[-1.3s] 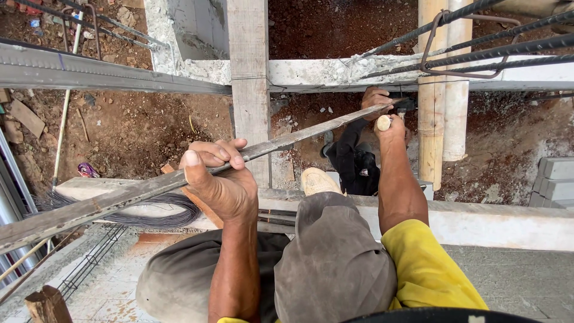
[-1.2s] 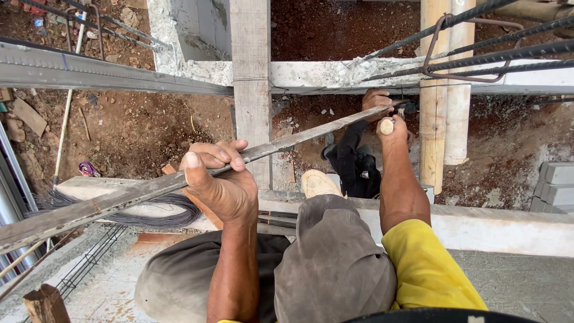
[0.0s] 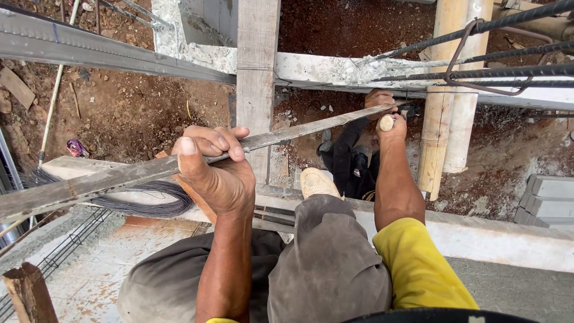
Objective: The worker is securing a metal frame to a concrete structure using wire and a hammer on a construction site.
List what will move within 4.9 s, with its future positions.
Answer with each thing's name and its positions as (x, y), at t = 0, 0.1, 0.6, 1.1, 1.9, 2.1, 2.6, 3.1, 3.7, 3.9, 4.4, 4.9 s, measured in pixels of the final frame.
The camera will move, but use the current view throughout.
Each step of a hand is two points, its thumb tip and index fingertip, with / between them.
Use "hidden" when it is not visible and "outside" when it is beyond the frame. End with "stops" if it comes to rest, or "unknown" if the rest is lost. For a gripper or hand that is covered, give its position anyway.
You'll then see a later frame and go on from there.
long gray cement-stained strip: (254, 143) (253, 140) (249, 139) (245, 136) (244, 130) (242, 127) (239, 117) (239, 116) (243, 117) (244, 120) (248, 121) (145, 135)
claw hammer with red, white and blue handle: (390, 120) (391, 126) (387, 125) (386, 117) (391, 115) (389, 125) (385, 124) (392, 110) (395, 112) (394, 115) (391, 122) (400, 133)
left hand: (187, 143)/(214, 151) (180, 140)/(211, 149) (182, 139)/(210, 148) (180, 138)/(205, 148) (174, 128)/(200, 137) (169, 125)/(197, 131) (171, 132)/(171, 115) (173, 133)/(173, 119) (182, 135)/(179, 121) (184, 135)/(181, 123) (189, 131)/(185, 124) (170, 126)/(166, 118)
right hand: (396, 112)/(394, 112) (394, 117)/(391, 120) (394, 121)/(395, 120) (391, 112)/(390, 112) (395, 108)/(392, 110) (392, 114)/(391, 116) (393, 118)/(390, 117) (397, 100)/(396, 103) (403, 106)/(400, 107) (398, 103)/(395, 106) (399, 110)/(396, 110) (401, 123)/(397, 131)

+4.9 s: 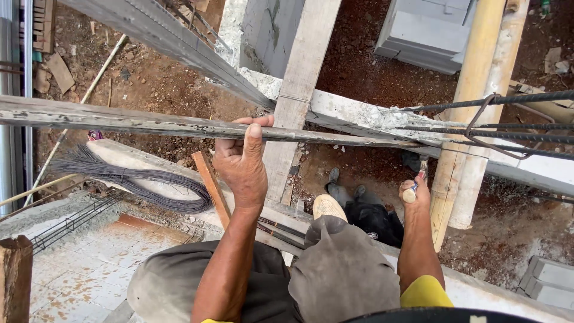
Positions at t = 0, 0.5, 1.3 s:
long gray cement-stained strip: (229, 130) (289, 127) (304, 123)
claw hammer with red, white and blue handle: (415, 184) (423, 223) (446, 296)
left hand: (252, 127)/(246, 120) (248, 117)/(255, 112) (211, 117)/(211, 99)
right hand: (417, 174)/(412, 181) (403, 254)/(409, 251) (428, 282)/(416, 292)

